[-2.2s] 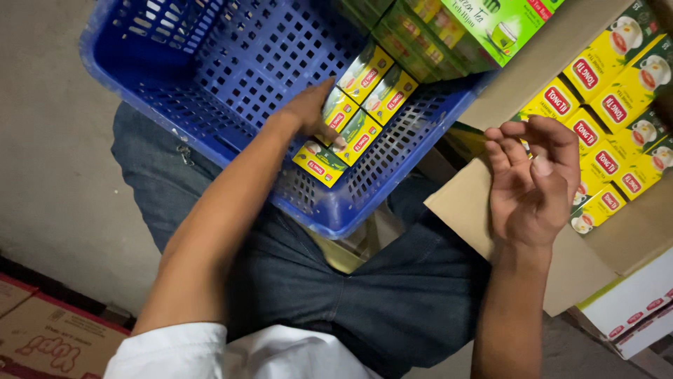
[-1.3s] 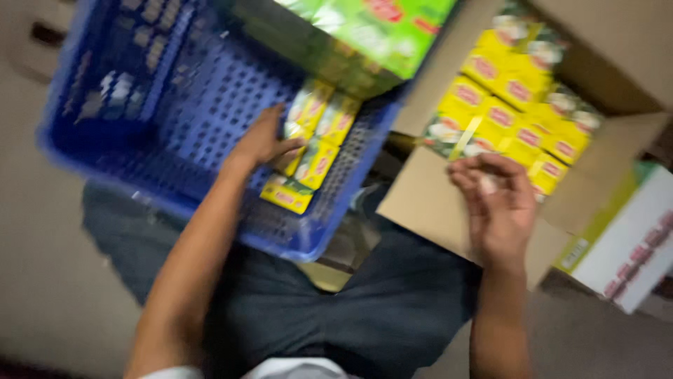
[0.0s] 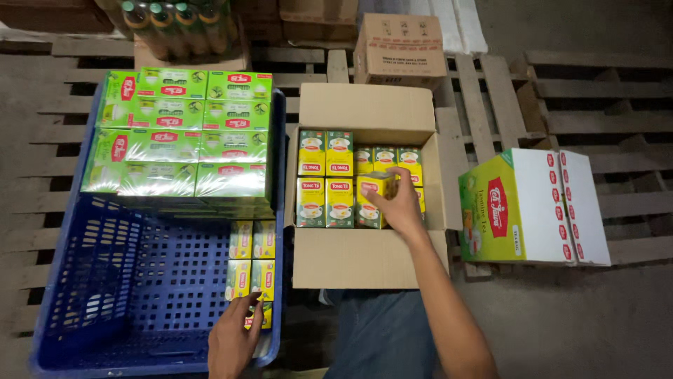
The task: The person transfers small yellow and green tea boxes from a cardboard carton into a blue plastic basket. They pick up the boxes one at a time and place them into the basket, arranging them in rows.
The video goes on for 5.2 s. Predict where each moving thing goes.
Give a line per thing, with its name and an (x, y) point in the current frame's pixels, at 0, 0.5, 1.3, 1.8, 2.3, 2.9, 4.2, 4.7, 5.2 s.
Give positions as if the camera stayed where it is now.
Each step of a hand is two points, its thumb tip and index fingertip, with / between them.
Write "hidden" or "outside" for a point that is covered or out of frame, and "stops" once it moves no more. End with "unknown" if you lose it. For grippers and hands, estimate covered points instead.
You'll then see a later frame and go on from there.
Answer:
small yellow and green tea box: (369, 201) (331, 214) (232, 253) (271, 236) (272, 237) (271, 237) (268, 239) (263, 241) (263, 241)
left hand: (261, 308)/(260, 295) (250, 281)/(253, 266) (237, 253)/(219, 243) (273, 237)/(257, 230) (276, 237)/(259, 228) (273, 236)/(256, 227) (261, 235)/(248, 230) (257, 268)/(252, 264) (256, 295)/(255, 291)
right hand: (365, 188)/(386, 174) (354, 202)/(348, 189) (307, 218)/(300, 200) (330, 216)/(324, 205) (331, 217)/(325, 207) (335, 219)/(329, 207) (342, 220)/(336, 208) (373, 159)/(370, 166) (325, 153)/(360, 151)

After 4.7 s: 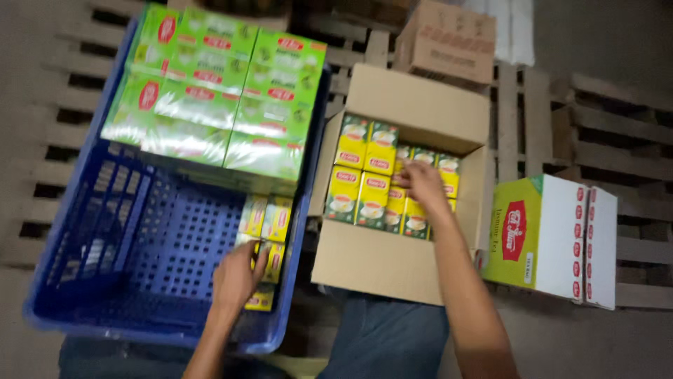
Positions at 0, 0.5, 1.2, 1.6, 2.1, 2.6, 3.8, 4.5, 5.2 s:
small yellow and green tea box: (381, 148) (375, 148) (407, 153) (329, 184) (262, 225) (254, 219) (258, 214) (253, 217) (246, 218)
left hand: (265, 250)/(260, 245) (260, 278)/(259, 273) (251, 271)/(250, 256) (258, 244)/(251, 219) (258, 233)/(234, 207) (252, 216)/(238, 204) (275, 226)/(241, 211) (270, 223)/(232, 205) (261, 253)/(245, 223)
right hand: (404, 160)/(399, 167) (361, 146)/(394, 150) (409, 152)/(411, 156) (342, 187)/(343, 170) (287, 229)/(291, 200) (299, 219)/(295, 203) (312, 219)/(307, 203) (396, 224)/(393, 211) (386, 180)/(381, 181)

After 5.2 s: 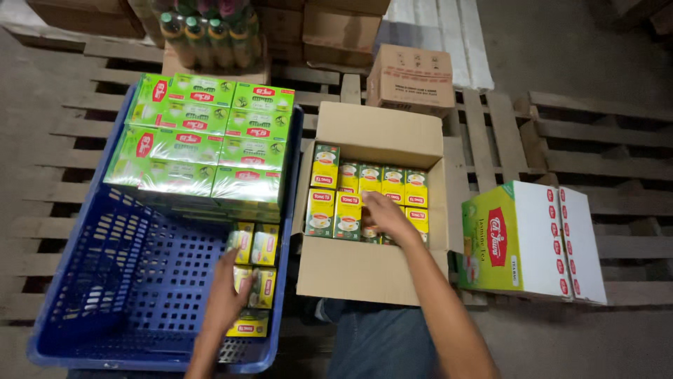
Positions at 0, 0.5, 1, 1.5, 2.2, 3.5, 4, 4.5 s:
small yellow and green tea box: (348, 215) (347, 217) (351, 218) (349, 202) (239, 270) (245, 276) (244, 283) (248, 283)
left hand: (254, 276)/(238, 249) (292, 297)/(282, 266) (289, 297)/(277, 268) (272, 277)/(267, 254) (248, 278)/(215, 248) (260, 291)/(232, 262) (256, 273)/(232, 256) (264, 286)/(240, 257)
right hand: (363, 196)/(361, 199) (337, 210)/(357, 197) (342, 209)/(359, 198) (360, 189)/(362, 182) (276, 243)/(273, 223) (280, 239)/(277, 222) stops

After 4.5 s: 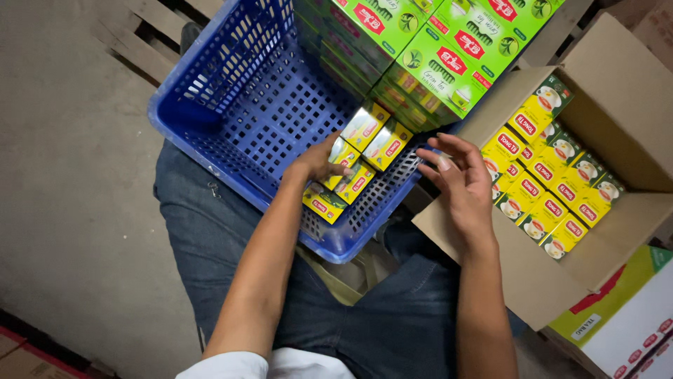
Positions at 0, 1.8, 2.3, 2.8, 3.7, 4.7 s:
small yellow and green tea box: (539, 108) (539, 108) (533, 110) (547, 117) (419, 168) (365, 187)
left hand: (356, 176)/(345, 132) (320, 174)/(310, 137) unknown
right hand: (442, 162)/(443, 136) (548, 119)/(521, 126) (534, 95)/(520, 121) (528, 99)/(556, 118) (419, 169)/(435, 130) (402, 183)/(404, 152)

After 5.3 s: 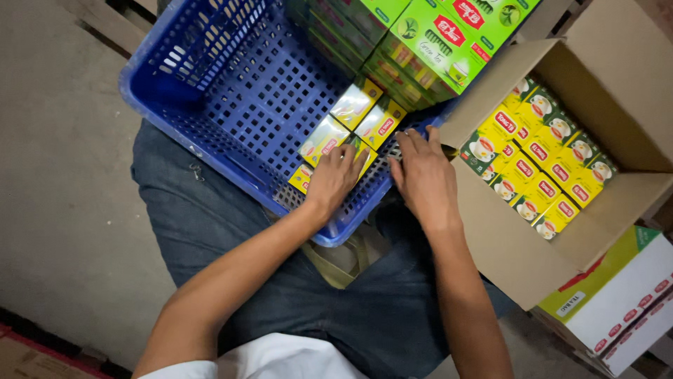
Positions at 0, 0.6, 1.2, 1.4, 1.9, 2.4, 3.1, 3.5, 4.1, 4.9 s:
small yellow and green tea box: (490, 138) (490, 138) (490, 138) (490, 138) (490, 138) (490, 138) (490, 138) (492, 140) (502, 132) (371, 136)
left hand: (351, 163)/(364, 150) (339, 180)/(331, 103) (335, 184)/(334, 107) (328, 190)/(337, 107) (325, 184)/(337, 106) (344, 179)/(335, 91) (309, 154)/(296, 117) (318, 160)/(314, 134) (321, 160)/(319, 137) (350, 138)/(352, 102)
right hand: (391, 160)/(398, 135) (390, 162)/(399, 152) (393, 164)/(401, 158) (392, 163)/(401, 158) (392, 165)/(401, 161) (424, 148)/(425, 138) (514, 124)/(487, 151) (512, 110)/(483, 126) (535, 107)/(538, 112) (391, 175)/(416, 115)

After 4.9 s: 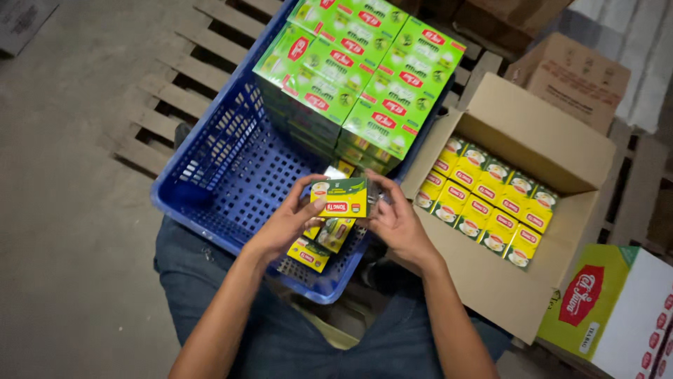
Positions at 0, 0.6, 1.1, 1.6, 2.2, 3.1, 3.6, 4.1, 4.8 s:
small yellow and green tea box: (339, 197) (292, 246) (306, 254) (312, 256) stops
left hand: (324, 201)/(323, 176) (281, 244)/(275, 232) (299, 255)/(289, 243) (303, 258)/(291, 249) (298, 260)/(299, 201) (332, 198)/(312, 172) (342, 207)/(320, 173) (343, 201)/(325, 173) (333, 189)/(315, 173)
right hand: (361, 224)/(371, 177) (364, 219)/(365, 195) (391, 204)/(394, 196) (390, 203)/(390, 196) (437, 199)/(444, 191) (434, 194)/(442, 191) (407, 182)/(426, 157) (375, 151)/(411, 125) (388, 164)/(433, 140)

